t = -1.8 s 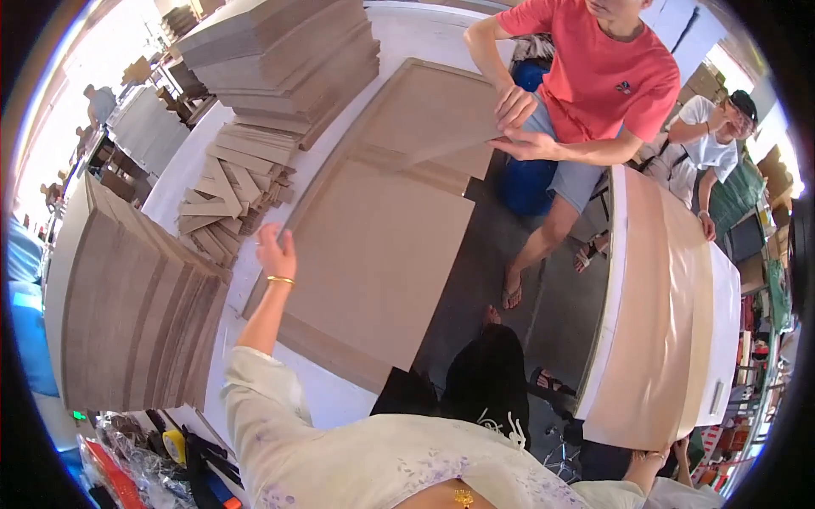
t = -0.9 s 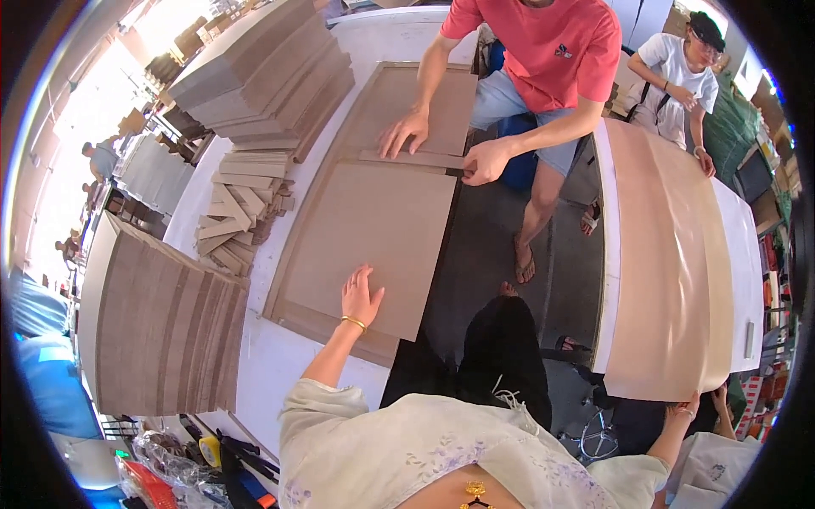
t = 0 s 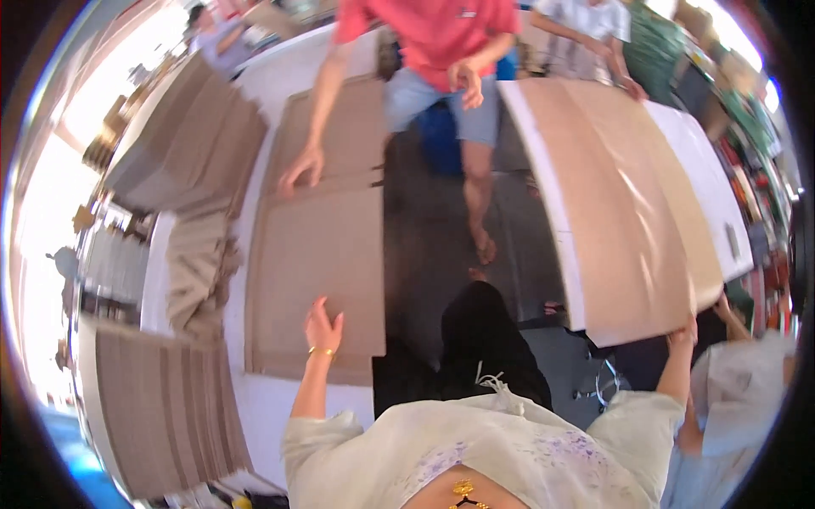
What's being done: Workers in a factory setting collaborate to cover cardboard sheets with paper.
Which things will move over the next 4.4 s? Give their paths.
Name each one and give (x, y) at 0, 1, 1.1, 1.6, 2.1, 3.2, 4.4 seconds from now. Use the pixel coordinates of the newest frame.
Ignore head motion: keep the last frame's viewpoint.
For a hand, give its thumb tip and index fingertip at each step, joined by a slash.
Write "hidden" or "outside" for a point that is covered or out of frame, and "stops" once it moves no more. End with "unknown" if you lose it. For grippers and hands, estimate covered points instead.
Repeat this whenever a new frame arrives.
large tan paper sheet: (611, 204) (594, 206) (596, 208) (618, 209) (624, 175) (360, 254) (324, 259)
left hand: (340, 316)/(324, 297) (348, 301)/(341, 286) (360, 301)/(354, 286) (488, 286)/(489, 278) (601, 266)/(588, 259) (306, 373)/(297, 354) (275, 345)/(258, 349)
right hand: (688, 309)/(681, 303) (679, 301)/(680, 304) (682, 299)/(683, 301) (670, 282)/(674, 285) (599, 292)/(607, 292) (424, 339)/(412, 336) (451, 341)/(459, 342)

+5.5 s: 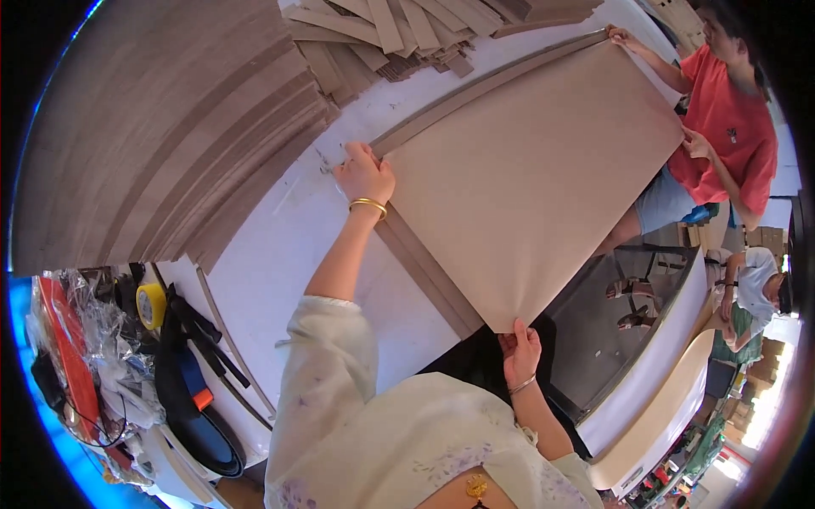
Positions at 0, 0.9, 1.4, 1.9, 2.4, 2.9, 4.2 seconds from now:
large tan paper sheet: (535, 172) (523, 181) (523, 186) (531, 183) (530, 187) (527, 170) (547, 162)
left hand: (380, 165)/(366, 151) (370, 162)/(357, 150) (372, 160)/(358, 149) (368, 162)/(355, 155) (364, 161)/(350, 156) (367, 161)/(355, 155) (368, 170)/(360, 163)
right hand: (521, 320)/(520, 329) (513, 321)/(510, 329) (509, 320)/(506, 326) (572, 292)/(572, 294) (504, 274)/(493, 237) (504, 202)/(518, 164) (405, 213)/(402, 166)

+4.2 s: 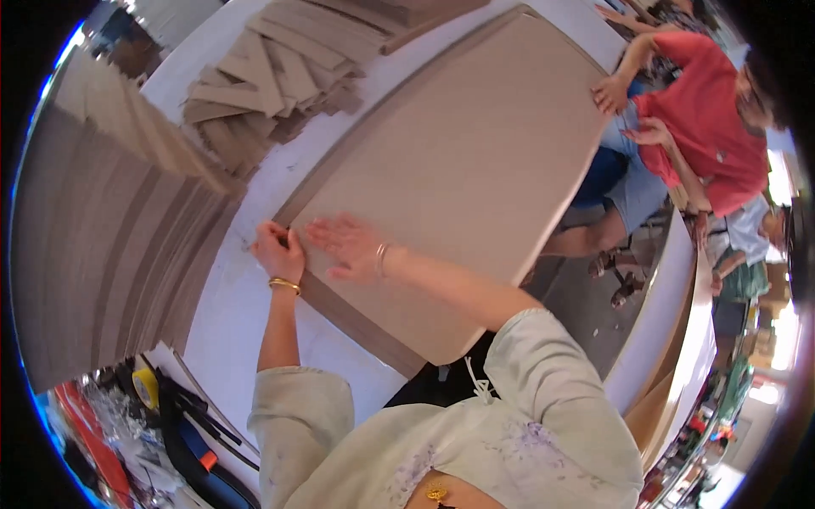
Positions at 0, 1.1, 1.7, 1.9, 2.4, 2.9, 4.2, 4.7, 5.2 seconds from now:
large tan paper sheet: (465, 178) (446, 167) (494, 119) stops
grey-brown cardboard panel: hidden hidden hidden (39, 159) (27, 231) (88, 324) (451, 235) (429, 216) (420, 232)
left hand: (291, 233)/(280, 230) (289, 212)/(276, 208) (84, 285)/(54, 280) unknown
right hand: (332, 268)/(317, 224) (404, 364)/(397, 323) (462, 386)/(465, 353) (443, 392)/(444, 366) (509, 382)/(511, 368) (306, 460)/(287, 386) (523, 243)/(521, 241) (505, 220)/(501, 220) (431, 122)/(448, 100)

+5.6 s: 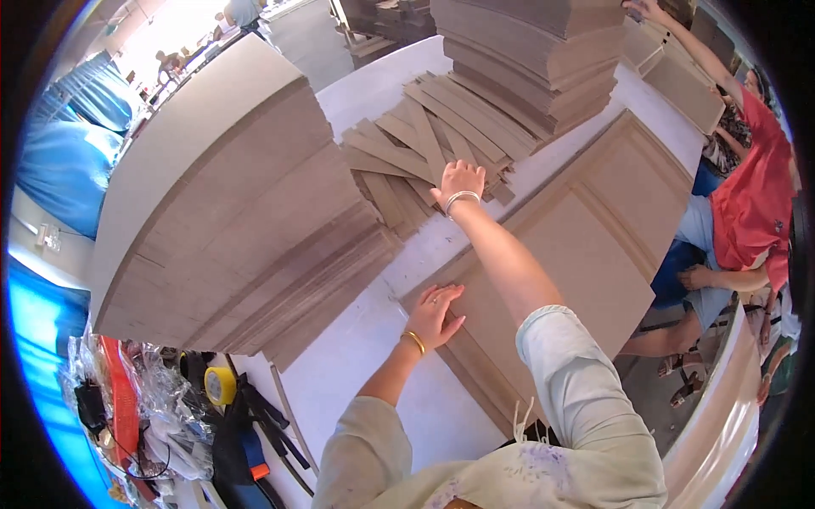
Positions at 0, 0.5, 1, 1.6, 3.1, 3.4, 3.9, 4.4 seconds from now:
grey-brown cardboard panel: (560, 286) (534, 320) (551, 297) (563, 303) stops
narrow cardboard strip: (427, 140) (470, 175) (616, 240) (612, 235) (590, 235) (612, 235) stops
left hand: (458, 317)/(458, 291) (451, 312)/(453, 289) (446, 312)/(448, 287) (599, 252)/(600, 225) (555, 170)/(565, 161) (566, 175)/(569, 165) (579, 422)/(585, 420) (572, 416)/(585, 414)
right hand: (429, 193)/(452, 171) (529, 215)/(531, 193) (649, 297)/(653, 280) (638, 287)/(645, 268) unknown

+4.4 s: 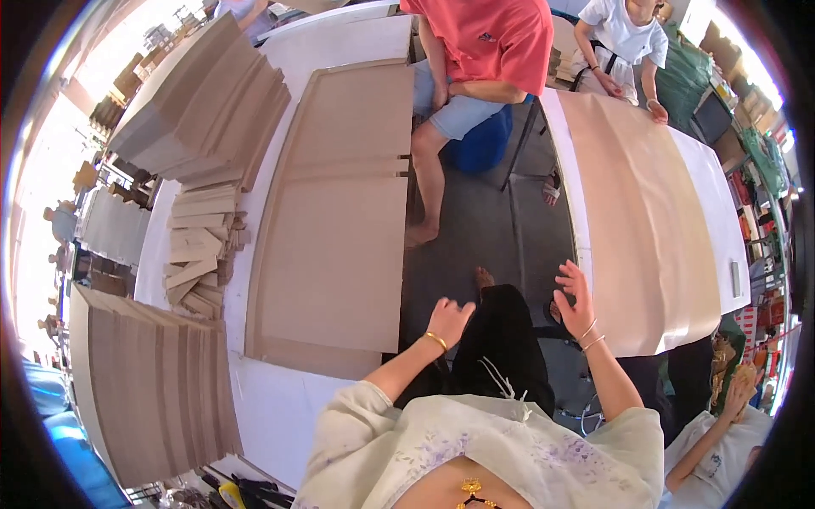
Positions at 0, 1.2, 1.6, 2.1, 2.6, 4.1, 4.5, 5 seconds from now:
left hand: (458, 318)/(470, 306) (328, 193)/(323, 176) (323, 192)/(320, 176) (324, 188)/(323, 173) (318, 190)/(316, 174) (428, 323)/(415, 311) (405, 320)/(396, 319) (412, 327)/(408, 326)
right hand: (554, 294)/(567, 262) (340, 194)/(344, 172) (427, 190)/(451, 179) (351, 320)/(346, 289) (436, 316)/(447, 287) (565, 373)/(575, 357) (646, 352)/(645, 353) (662, 330)/(670, 339)

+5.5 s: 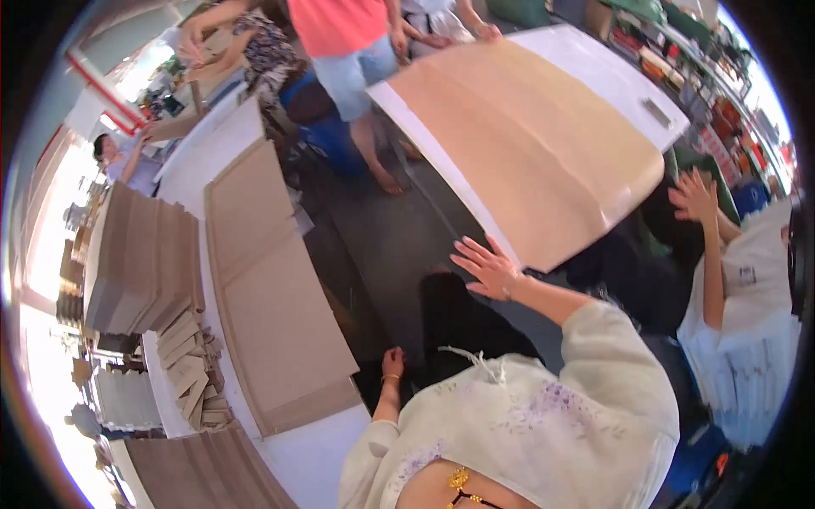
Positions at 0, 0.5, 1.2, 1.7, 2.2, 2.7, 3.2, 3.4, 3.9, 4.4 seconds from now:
left hand: (399, 346)/(398, 349) (402, 346)/(404, 348) (416, 333)/(415, 336) (419, 333)/(415, 335) (420, 334)/(417, 336) (420, 336)/(417, 338) (421, 335)/(417, 337) (421, 336)/(418, 337) (419, 340)/(413, 336) (322, 467)/(313, 444)
right hand: (470, 284)/(458, 252) (474, 283)/(462, 251) (486, 276)/(474, 249) (490, 276)/(476, 248) (491, 274)/(475, 248) (491, 271)/(478, 246) (492, 271)/(478, 246) (491, 272)/(477, 247) (486, 273)/(474, 249) (480, 292)/(461, 275)

